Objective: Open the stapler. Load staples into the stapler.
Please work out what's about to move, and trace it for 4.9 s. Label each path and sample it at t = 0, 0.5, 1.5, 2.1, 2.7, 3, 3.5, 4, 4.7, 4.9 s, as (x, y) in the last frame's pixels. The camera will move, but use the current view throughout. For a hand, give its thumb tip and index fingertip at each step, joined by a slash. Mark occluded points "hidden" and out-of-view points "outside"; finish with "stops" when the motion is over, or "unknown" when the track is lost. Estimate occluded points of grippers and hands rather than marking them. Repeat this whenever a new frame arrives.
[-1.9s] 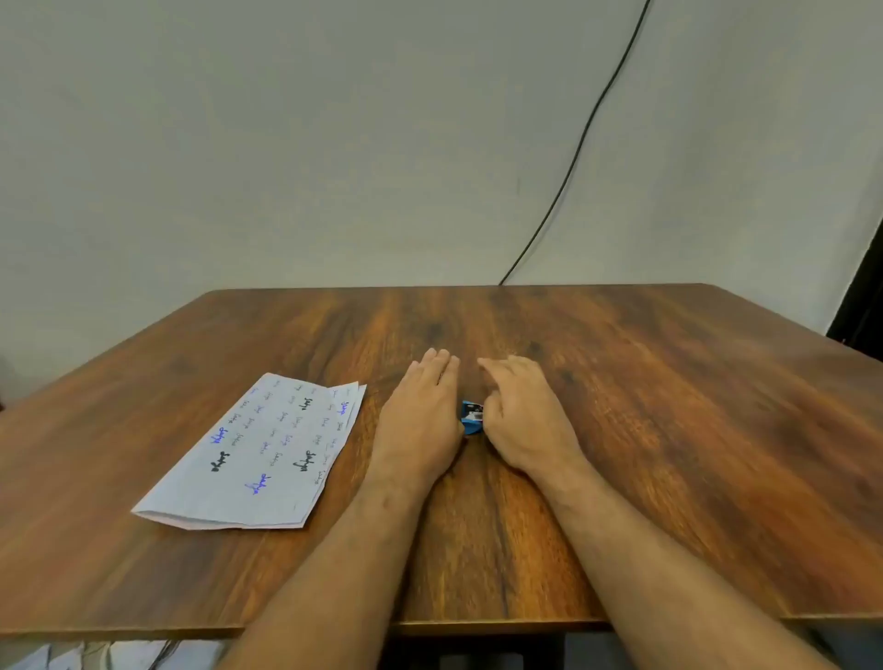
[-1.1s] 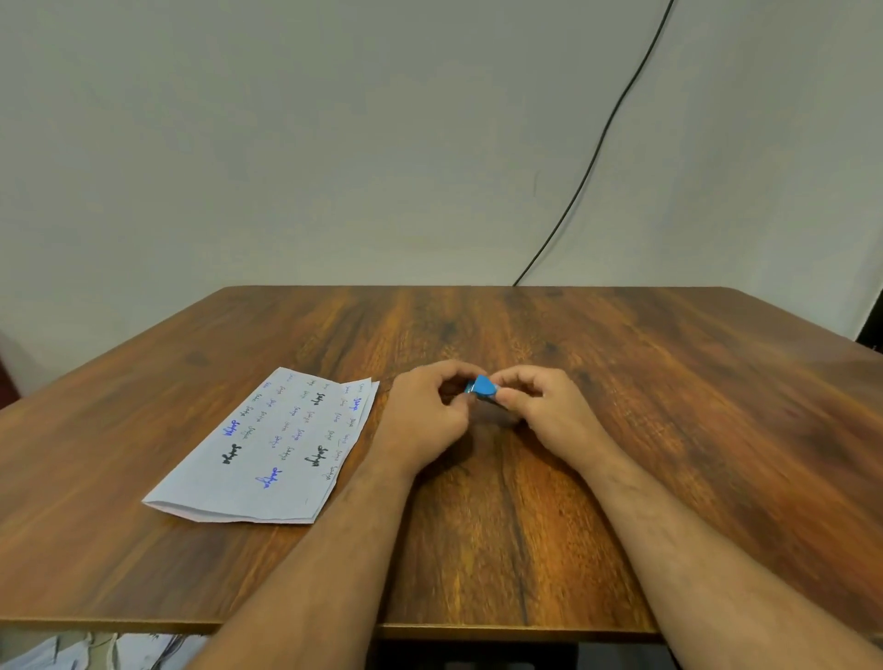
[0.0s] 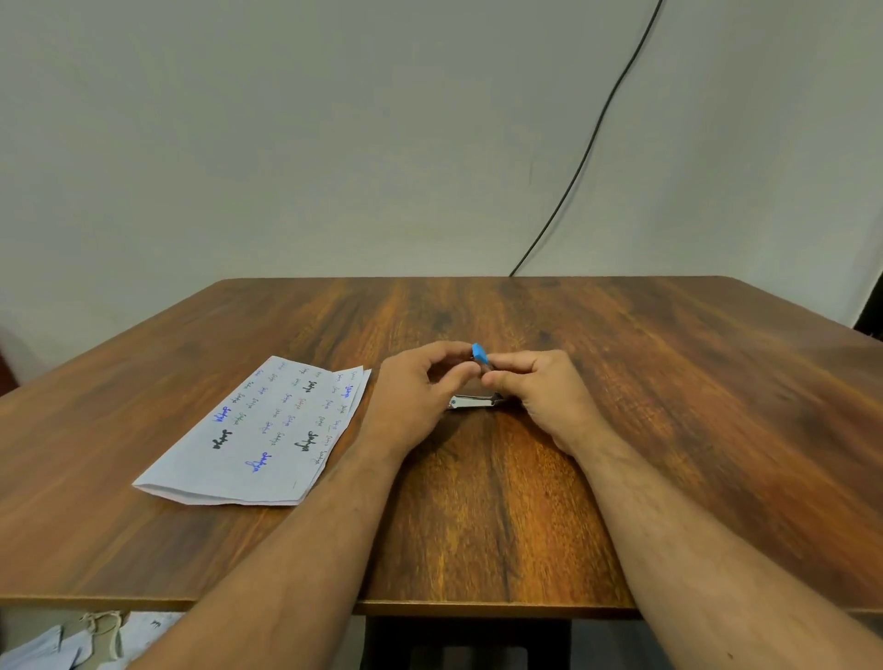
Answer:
blue and silver stapler: (483, 381) (474, 382) (511, 382) (493, 391) (575, 382) (508, 391) (493, 391) (486, 382) (474, 377) (474, 377)
left hand: (470, 364)/(477, 346) (466, 372)/(471, 368) (462, 382)/(462, 382) (456, 399)/(464, 396) (469, 402)/(480, 383) (470, 405)/(476, 384) (469, 402)/(472, 370) (456, 383)/(452, 366) (441, 369)/(426, 344) (441, 368)/(424, 347)
right hand: (482, 376)/(474, 356) (478, 383)/(472, 361) (534, 355)/(554, 323) (523, 377)/(504, 375) (465, 382)/(474, 387) (478, 389)/(479, 395) (503, 378)/(495, 395) (514, 377)/(493, 371) (490, 374)/(485, 374) (488, 375)/(484, 375)

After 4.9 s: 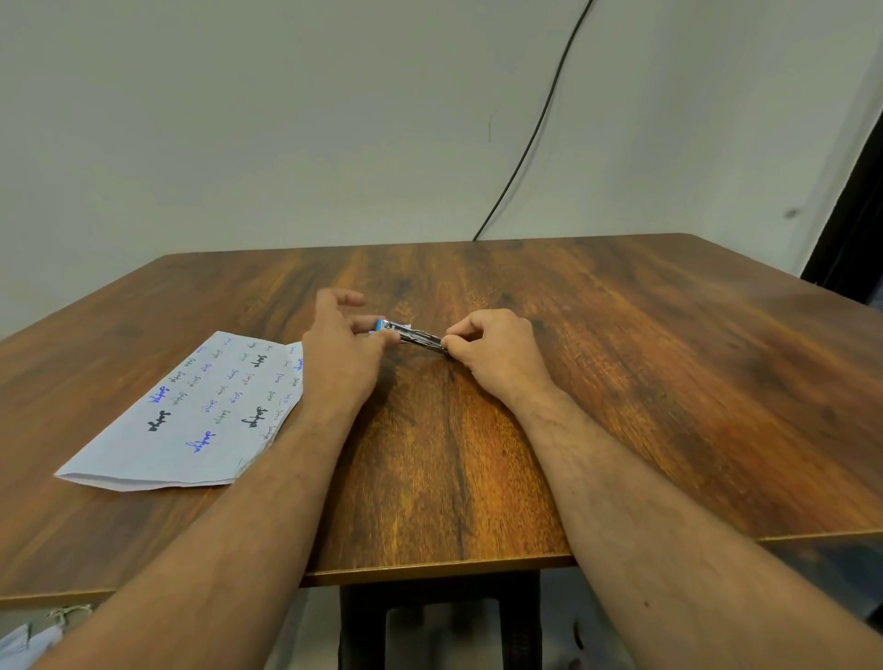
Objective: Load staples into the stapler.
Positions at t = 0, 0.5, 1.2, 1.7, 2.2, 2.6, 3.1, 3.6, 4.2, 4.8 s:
blue and silver stapler: (424, 338) (427, 339) (442, 330) (435, 352) (407, 362) stops
small blue staple box: (397, 331) (397, 331) (397, 331) (397, 331) (397, 331) (398, 336) (398, 341) (385, 315) (396, 323) (395, 328)
short strip of staples: hidden hidden hidden (459, 405) (459, 405) (455, 412) (447, 347) hidden hidden hidden
left hand: (397, 334)/(377, 312) (401, 331)/(388, 307) (403, 350)/(417, 313) (408, 346)/(419, 336) (406, 333)/(408, 309) (410, 334)/(404, 327) (395, 351)/(394, 322) (386, 346)/(389, 301) (369, 334)/(406, 311) (381, 329)/(400, 313)
right hand: (446, 338)/(442, 339) (452, 338)/(446, 342) (457, 328)/(450, 319) (468, 326)/(452, 323) (456, 352)/(454, 368) (448, 414)/(449, 398) (453, 351)/(447, 350) (440, 327)/(417, 331) (437, 319)/(430, 310) (431, 315)/(426, 310)

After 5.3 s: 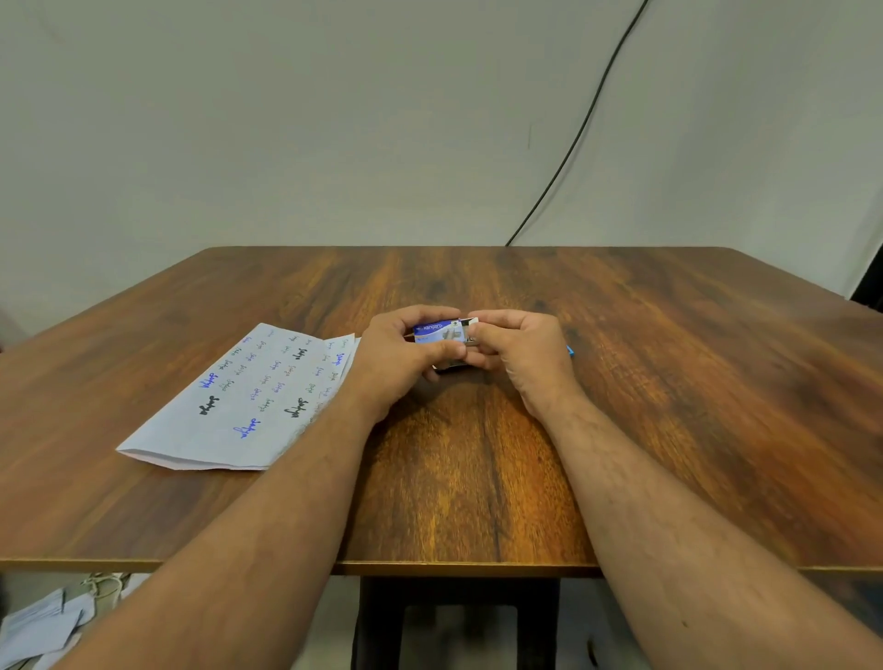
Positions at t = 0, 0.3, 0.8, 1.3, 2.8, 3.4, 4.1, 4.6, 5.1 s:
left hand: (462, 347)/(457, 316) (466, 349)/(455, 316) (460, 353)/(453, 329) (465, 360)/(458, 335) (450, 356)/(448, 331) (460, 364)/(459, 338) (444, 335)/(440, 316) (448, 346)/(444, 323) (462, 349)/(432, 317)
right hand: (468, 326)/(466, 316) (480, 323)/(476, 315) (480, 315)/(475, 293) (460, 343)/(457, 333) (475, 345)/(471, 350) (468, 336)/(469, 339) (486, 301)/(482, 301) (465, 326)/(464, 324) (463, 317)/(459, 317)

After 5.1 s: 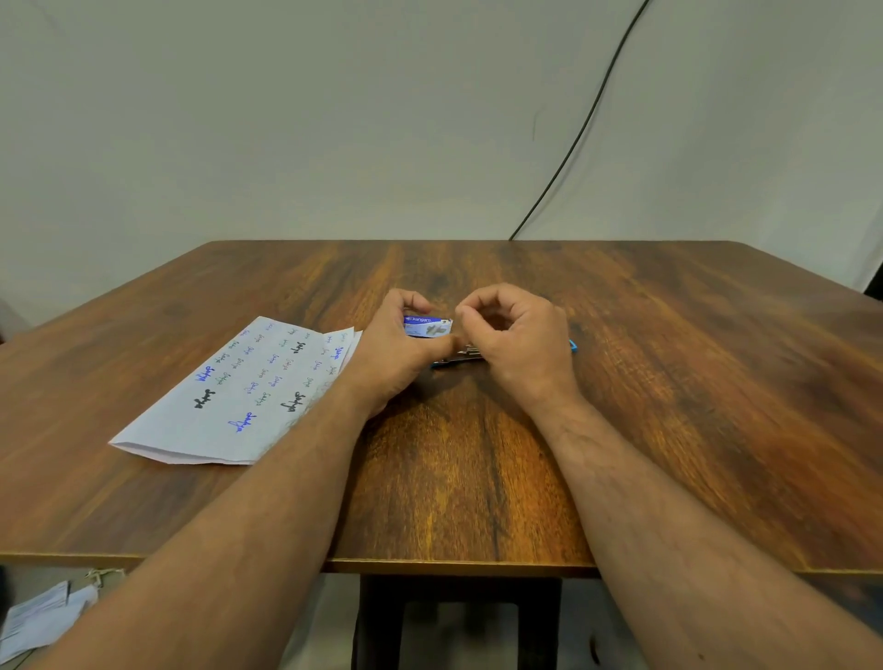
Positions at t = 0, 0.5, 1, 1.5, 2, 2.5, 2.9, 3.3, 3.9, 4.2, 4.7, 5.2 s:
small blue staple box: (428, 327) (413, 324) (411, 317) (434, 322) (465, 329) stops
short strip of staples: hidden hidden hidden hidden hidden hidden (472, 310) (470, 310) (468, 314) (471, 327) (475, 346) (480, 351)
left hand: (462, 343)/(432, 310) (441, 348)/(404, 304) (434, 325)/(426, 312) (428, 330)/(439, 318) (448, 327)/(438, 290) (472, 319)/(477, 307) (465, 309)/(469, 307) (461, 310)/(471, 306) (450, 316)/(465, 307) (456, 346)/(466, 329) (458, 359)/(462, 348) (452, 359)/(466, 346)
right hand: (463, 310)/(459, 309) (494, 302)/(492, 301) (485, 311)/(483, 310) (480, 316)/(479, 316) (490, 310)/(487, 302) (483, 306)/(480, 307) (476, 314)/(472, 306) (475, 309)/(474, 304) (475, 313)/(470, 309) (475, 330)/(467, 325) (482, 341)/(475, 341) (486, 344)/(475, 344)

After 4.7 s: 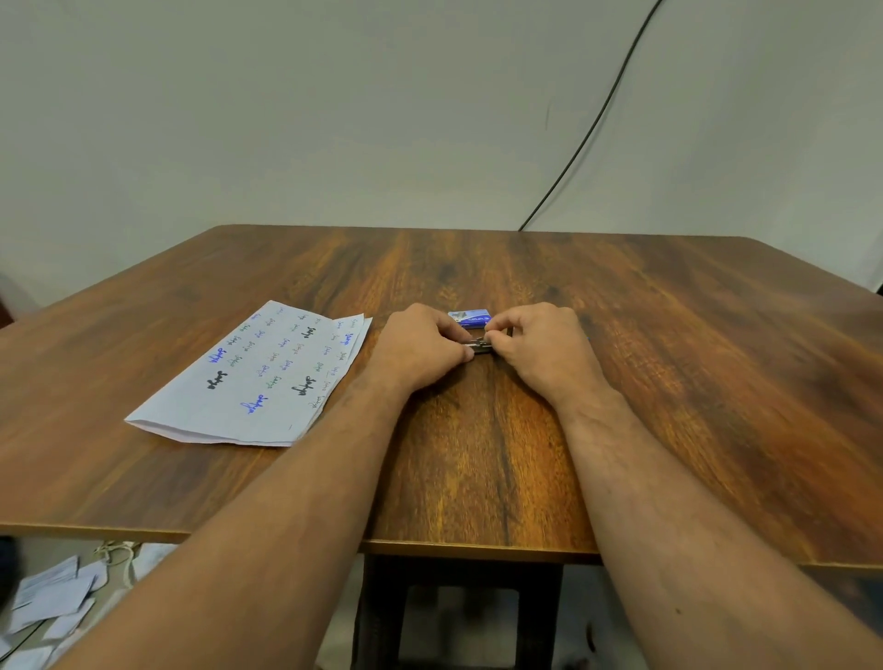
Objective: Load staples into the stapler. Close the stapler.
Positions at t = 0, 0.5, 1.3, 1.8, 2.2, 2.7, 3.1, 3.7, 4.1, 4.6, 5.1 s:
blue and silver stapler: (480, 345) (483, 348) (486, 349) (490, 349) (487, 350) (482, 345) (482, 344) (496, 332) (492, 315) (476, 313) (485, 309)
left hand: (468, 348)/(472, 337) (462, 347)/(476, 335) (463, 345)/(476, 337) (464, 347)/(480, 337) (467, 347)/(479, 334) (464, 343)/(473, 334) (465, 344)/(471, 330) (442, 327)/(465, 319) (427, 321)/(453, 311) (453, 318)/(452, 300) (416, 279)/(435, 282)
right hand: (492, 330)/(485, 330) (496, 334)/(486, 334) (506, 334)/(493, 332) (507, 343)/(481, 340) (503, 342)/(472, 340) (492, 335)/(486, 327) (492, 332)/(480, 335) (538, 337)/(520, 320) (522, 312)/(515, 285) (477, 312)/(471, 300) (455, 318)/(479, 321)

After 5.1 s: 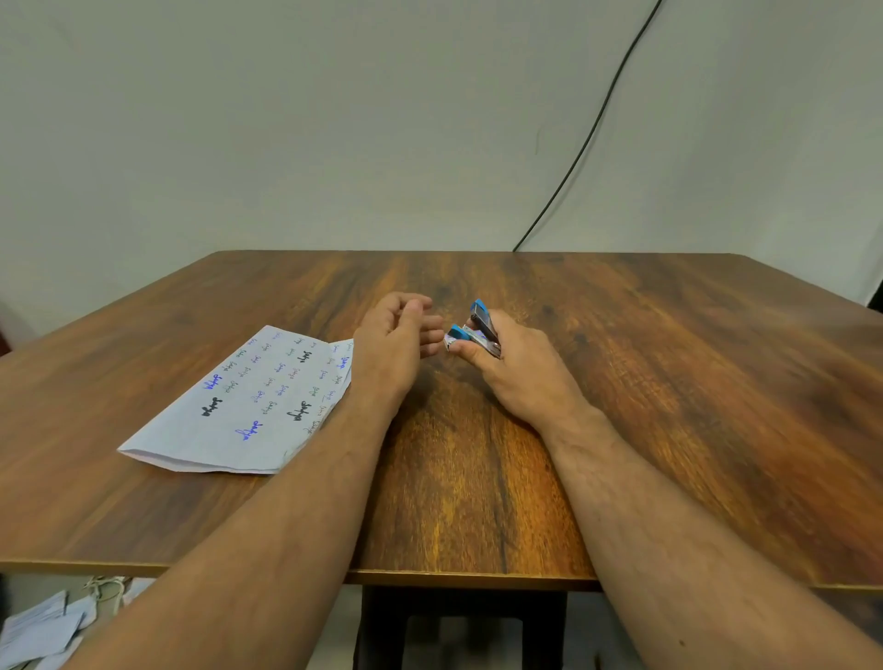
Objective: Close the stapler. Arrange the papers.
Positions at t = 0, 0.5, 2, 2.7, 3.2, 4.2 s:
blue and silver stapler: (479, 330) (477, 332) (490, 365) hidden hidden hidden
folded white papers with handwriting: (252, 401) (252, 401) (282, 404) (411, 352) (454, 350) (464, 389)
left hand: (411, 302)/(429, 305) (414, 319)/(440, 326) (280, 379)/(230, 342) (367, 321)/(370, 319) (396, 329)/(407, 338) (394, 362)/(413, 349)
right hand: (450, 340)/(474, 342) (455, 337)/(476, 347) (298, 382)/(312, 373) (462, 338)/(458, 337) (501, 343)/(497, 329) (520, 347)/(499, 348)

